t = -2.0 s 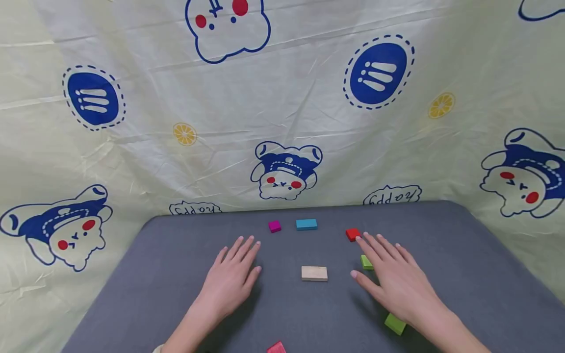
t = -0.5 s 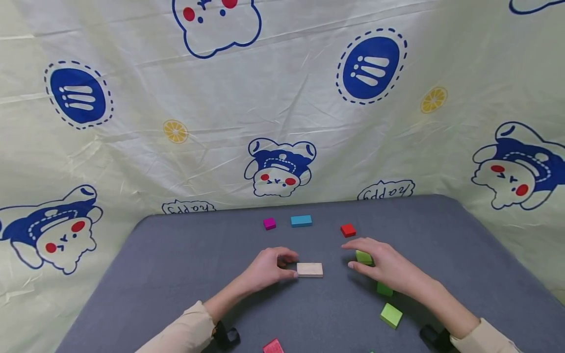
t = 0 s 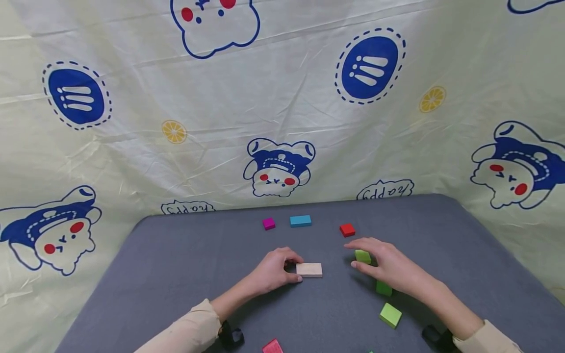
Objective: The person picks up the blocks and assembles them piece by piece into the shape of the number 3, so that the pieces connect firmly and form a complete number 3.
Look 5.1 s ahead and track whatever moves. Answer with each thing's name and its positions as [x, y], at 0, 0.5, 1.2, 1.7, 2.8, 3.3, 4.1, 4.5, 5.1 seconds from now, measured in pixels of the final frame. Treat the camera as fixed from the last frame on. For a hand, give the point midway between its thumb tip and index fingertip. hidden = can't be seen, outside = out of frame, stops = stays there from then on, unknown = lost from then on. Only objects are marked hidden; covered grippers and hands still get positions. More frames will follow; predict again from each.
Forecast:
natural wood rectangular block: [309, 270] [304, 267] [286, 267] stops
green square block: [384, 288] [384, 288] [384, 288] [384, 288] [384, 288] [384, 288] [384, 285] [381, 282] [357, 273]
left hand: [313, 269] [308, 266] [291, 266] stops
right hand: [357, 255] [357, 257] [359, 255] [369, 253] [371, 254] [381, 261] [390, 285] [388, 283] [365, 271]

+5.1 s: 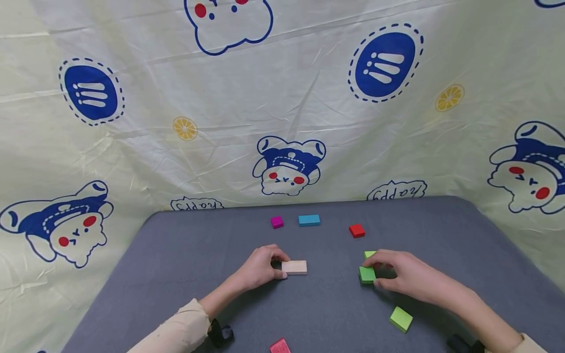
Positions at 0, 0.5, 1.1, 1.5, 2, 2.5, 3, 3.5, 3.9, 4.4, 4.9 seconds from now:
green square block: [367, 276] [348, 269] [325, 267] [317, 266] [313, 267] stops
right hand: [375, 274] [357, 268] [336, 266] [327, 265] [323, 266] [323, 267] [324, 265] [344, 252] [366, 253] [379, 256] [380, 257]

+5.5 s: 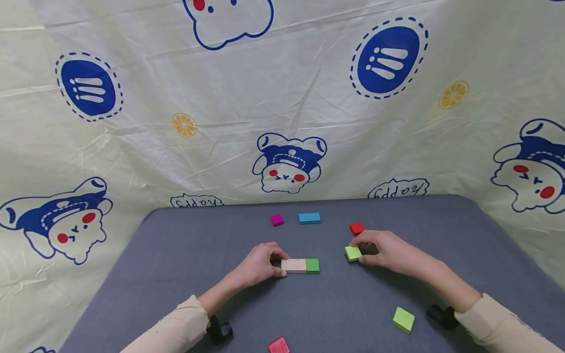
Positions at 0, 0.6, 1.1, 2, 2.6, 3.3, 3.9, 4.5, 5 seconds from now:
lime green square block: [353, 253] [332, 250] [318, 249] [314, 251] stops
right hand: [363, 252] [343, 250] [330, 248] [325, 250] [325, 246] [323, 250] [322, 250] [324, 248] [335, 250]

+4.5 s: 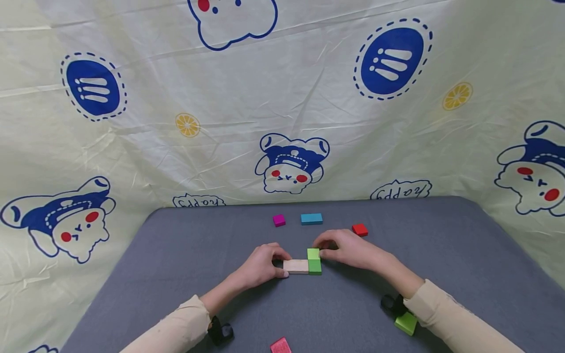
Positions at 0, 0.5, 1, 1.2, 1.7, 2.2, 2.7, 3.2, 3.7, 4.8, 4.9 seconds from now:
lime green square block: [406, 323] [406, 323] [406, 323] [406, 323] [406, 323] [406, 323] [412, 328] [411, 327] [400, 318] [348, 298] [343, 295]
right hand: [326, 249] [338, 252] [354, 259] [360, 264] [383, 284] [408, 308] [419, 319] [419, 328] [407, 320] [357, 298] [353, 296]

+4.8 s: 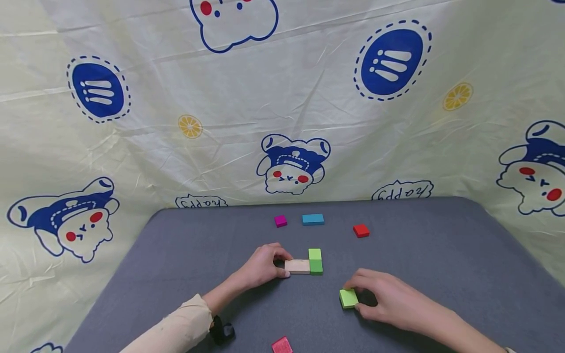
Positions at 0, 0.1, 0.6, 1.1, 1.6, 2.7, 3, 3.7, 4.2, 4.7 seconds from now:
lime green square block: [349, 298] [344, 295] [328, 286] [320, 282] [318, 283] [317, 279] stops
right hand: [358, 298] [354, 296] [338, 286] [330, 282] [329, 284] [328, 279] [328, 278] [338, 280] [356, 295] [379, 331]

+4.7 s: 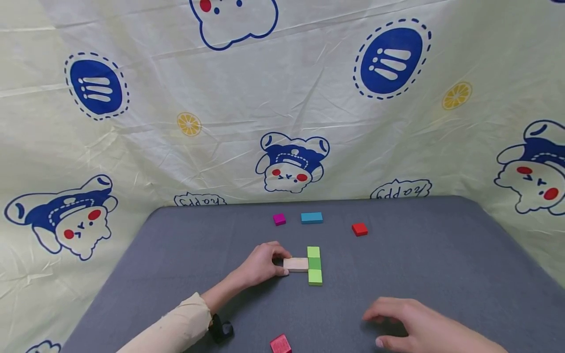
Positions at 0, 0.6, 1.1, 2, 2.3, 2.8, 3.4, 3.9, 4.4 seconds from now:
green square block: hidden hidden [374, 350] [341, 318] [331, 308] [321, 300] [318, 297] [316, 295] [316, 293]
right hand: [377, 329] [387, 352] [384, 352] [353, 319] [343, 311] [333, 302] [328, 300] [327, 299] [326, 296]

